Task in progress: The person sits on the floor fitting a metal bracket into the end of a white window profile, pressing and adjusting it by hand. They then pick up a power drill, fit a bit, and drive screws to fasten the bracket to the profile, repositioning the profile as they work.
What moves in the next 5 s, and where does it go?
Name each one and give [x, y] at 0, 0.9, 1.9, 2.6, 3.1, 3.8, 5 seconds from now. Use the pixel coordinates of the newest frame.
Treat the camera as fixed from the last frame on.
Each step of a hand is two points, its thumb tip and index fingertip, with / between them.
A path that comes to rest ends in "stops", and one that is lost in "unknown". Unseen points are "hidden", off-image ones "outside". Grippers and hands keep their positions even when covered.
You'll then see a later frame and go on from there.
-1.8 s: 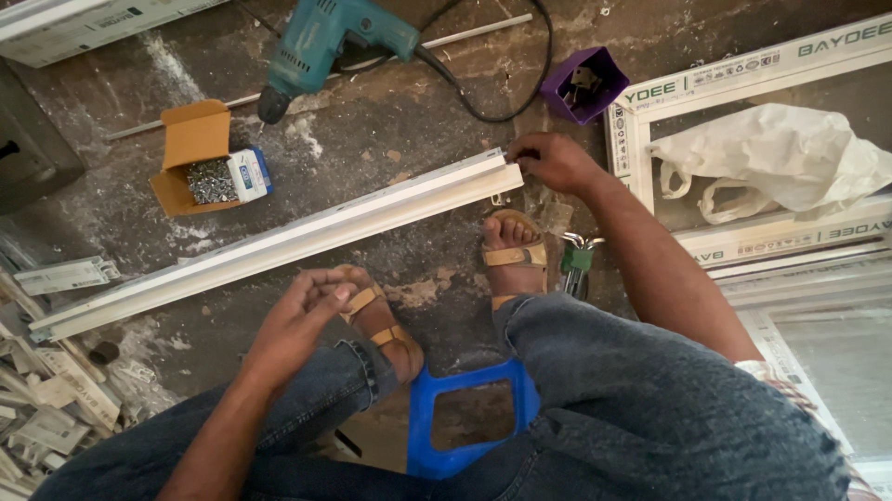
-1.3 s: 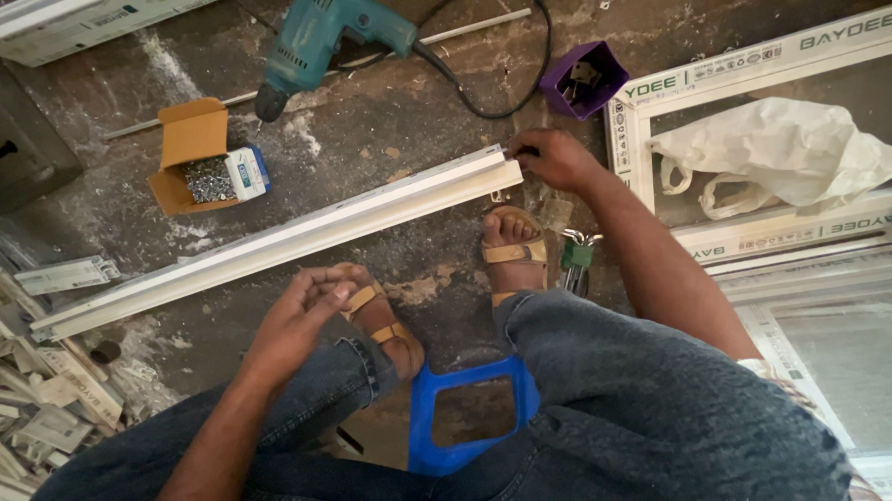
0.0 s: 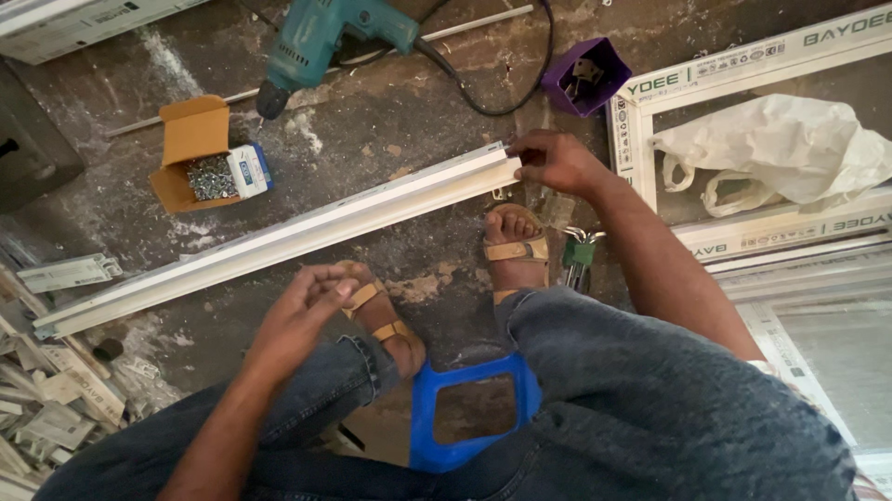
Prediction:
small dark metal piece: [514, 153] [523, 155] [524, 153] [522, 149] [525, 153] [534, 148] [617, 161]
left hand: [349, 285]/[344, 273] [356, 282]/[357, 268] [355, 281]/[356, 267] [352, 279]/[349, 268] [356, 283]/[358, 270] [375, 275]/[377, 262] [372, 278]/[367, 289]
right hand: [518, 176]/[509, 150] [523, 177]/[517, 153] [527, 160]/[517, 150] [520, 156]/[514, 145] [527, 163]/[517, 150] [539, 157]/[528, 143] [613, 148]/[618, 145]

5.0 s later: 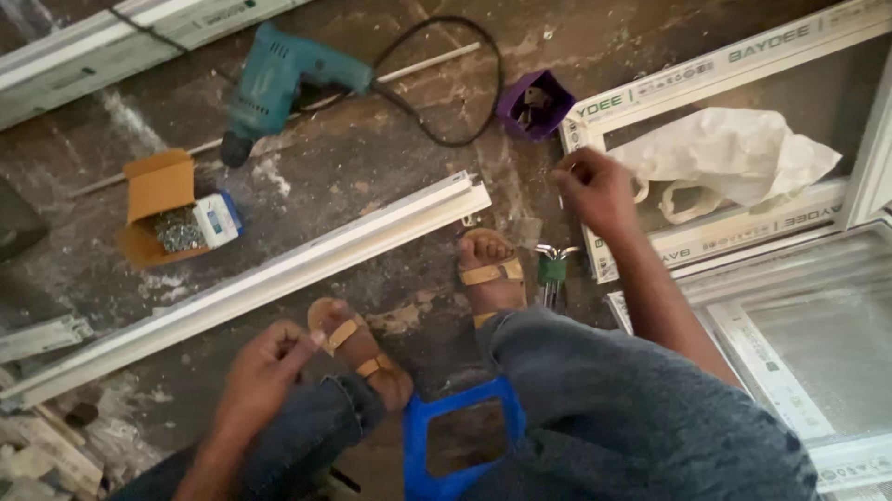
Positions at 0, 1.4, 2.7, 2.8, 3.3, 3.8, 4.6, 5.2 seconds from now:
purple plastic container: [534, 104] [565, 94] outside outside outside outside outside outside
left hand: [313, 340]/[311, 352] [342, 321]/[345, 316] outside outside outside outside outside outside
right hand: [558, 176]/[563, 171] [555, 129]/[565, 111] outside outside outside outside outside outside

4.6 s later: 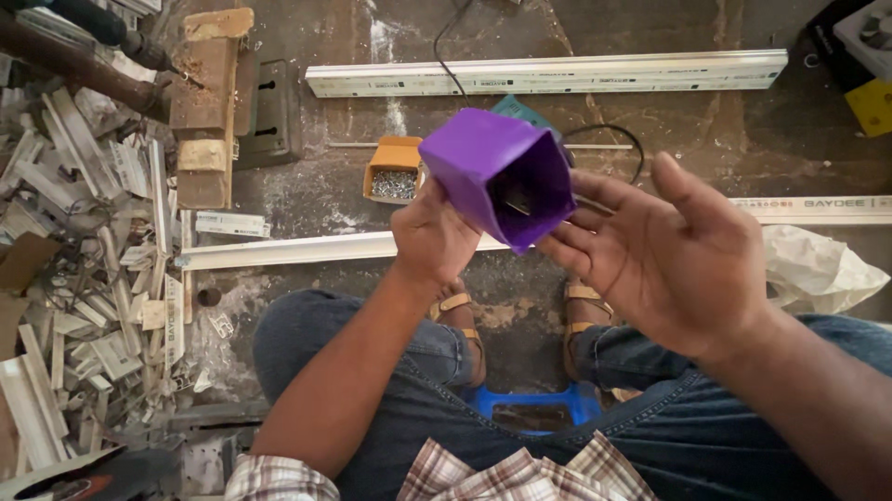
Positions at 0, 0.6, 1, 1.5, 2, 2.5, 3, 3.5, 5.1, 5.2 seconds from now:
purple plastic container: [498, 177] [624, 143] [714, 153] [707, 151] [700, 171] stops
left hand: [430, 176]/[464, 142] [445, 175]/[478, 173] [366, 146]/[369, 146] [413, 139]/[423, 138] [475, 139]/[479, 133] [537, 95]/[549, 104] [387, 99]/[416, 97] [345, 141]/[375, 138] [382, 118]/[419, 111] [383, 116]/[422, 110]
right hand: [658, 155]/[544, 174] [685, 178]/[699, 152] [741, 166]/[750, 153] [710, 172]/[717, 170] [734, 176]/[747, 154] [813, 229]/[819, 200] [672, 206]/[684, 174] [836, 55]/[785, 63] unknown

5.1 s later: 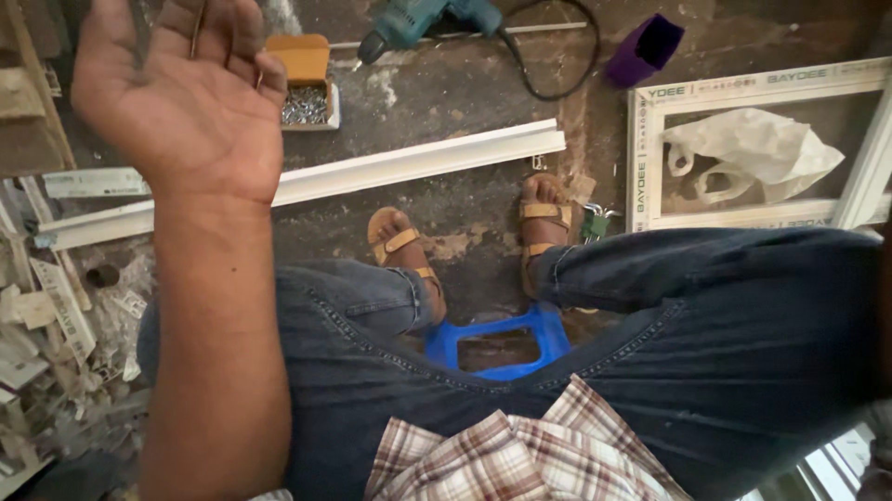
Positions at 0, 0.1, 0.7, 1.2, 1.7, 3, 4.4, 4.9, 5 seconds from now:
left hand: outside outside [164, 8]/outside [136, 30]/[210, 16] [137, 71]/[210, 48] [335, 23]/[356, 21] [345, 27]/[362, 24] [354, 30]/[370, 23] [368, 38]/[380, 34]

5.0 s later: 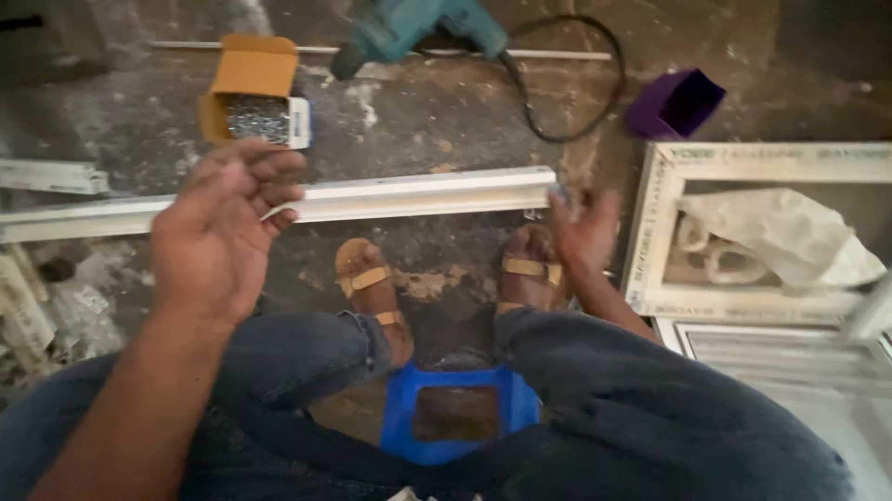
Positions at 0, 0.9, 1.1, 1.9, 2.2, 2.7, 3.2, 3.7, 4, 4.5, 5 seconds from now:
teal power drill: [410, 19] [416, 15] outside outside [517, 491] [530, 456] [519, 469] [520, 458] [520, 456] outside [624, 353]
small silver screw: hidden hidden hidden hidden [302, 379] [312, 326] [321, 278] [319, 276] [319, 296] [403, 280] hidden
left hand: [237, 167]/[267, 145] [272, 96]/[271, 96] [260, 85]/[263, 86] [85, 230]/[91, 203] [273, 374]/[275, 370] [301, 235]/[320, 245] [271, 266]/[300, 254] [287, 272]/[302, 255] [292, 291]/[311, 285] [374, 282]/[403, 270] [527, 162]/[522, 154]
right hand: [554, 198]/[583, 197] [441, 54]/[470, 25] [438, 47]/[455, 22] outside outside outside/[508, 485] outside/[503, 484] outside/[498, 479] outside/[498, 476] outside [648, 388]/[636, 329]

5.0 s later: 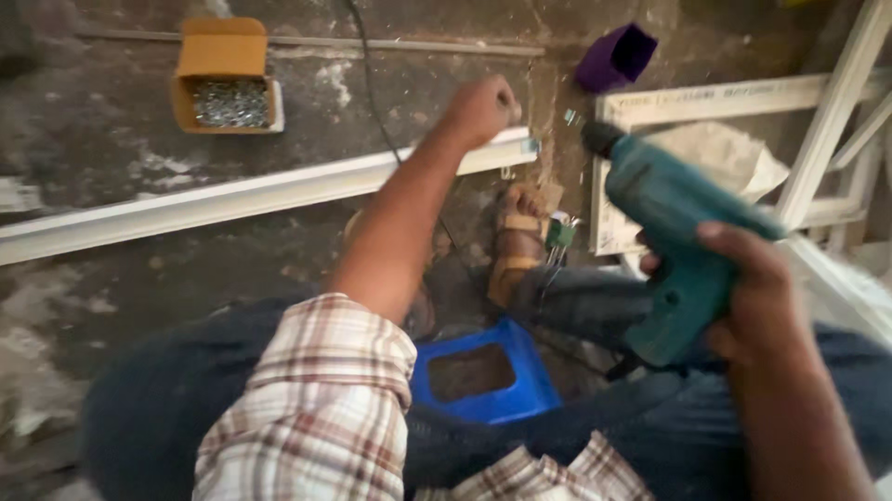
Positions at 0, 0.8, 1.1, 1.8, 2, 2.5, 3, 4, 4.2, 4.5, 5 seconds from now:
teal power drill: [676, 216] [621, 168] [616, 165] [608, 165] [607, 167] [604, 166] [602, 162] [606, 153] stops
blue-grey metal bracket: [530, 145] [544, 143] [544, 143] [546, 141] [546, 142] [548, 142] [548, 142] [551, 136] stops
left hand: [521, 98]/[515, 93] [523, 146]/[558, 128] [522, 143]/[556, 133] [525, 140]/[556, 135] [528, 138]/[556, 135] [523, 142]/[556, 137] [529, 141]/[561, 137] [545, 138]/[554, 134] [558, 132]/[566, 113] [562, 129]/[567, 112] [564, 112]/[564, 101]
right hand: [712, 230]/[674, 202] [638, 167]/[625, 172] [631, 164]/[619, 167] [618, 167]/[617, 169] [614, 171]/[617, 173] [606, 176]/[609, 171] [603, 171]/[610, 157] [609, 159]/[612, 145] [606, 159]/[612, 136] [602, 151]/[610, 139] [604, 162]/[611, 145]

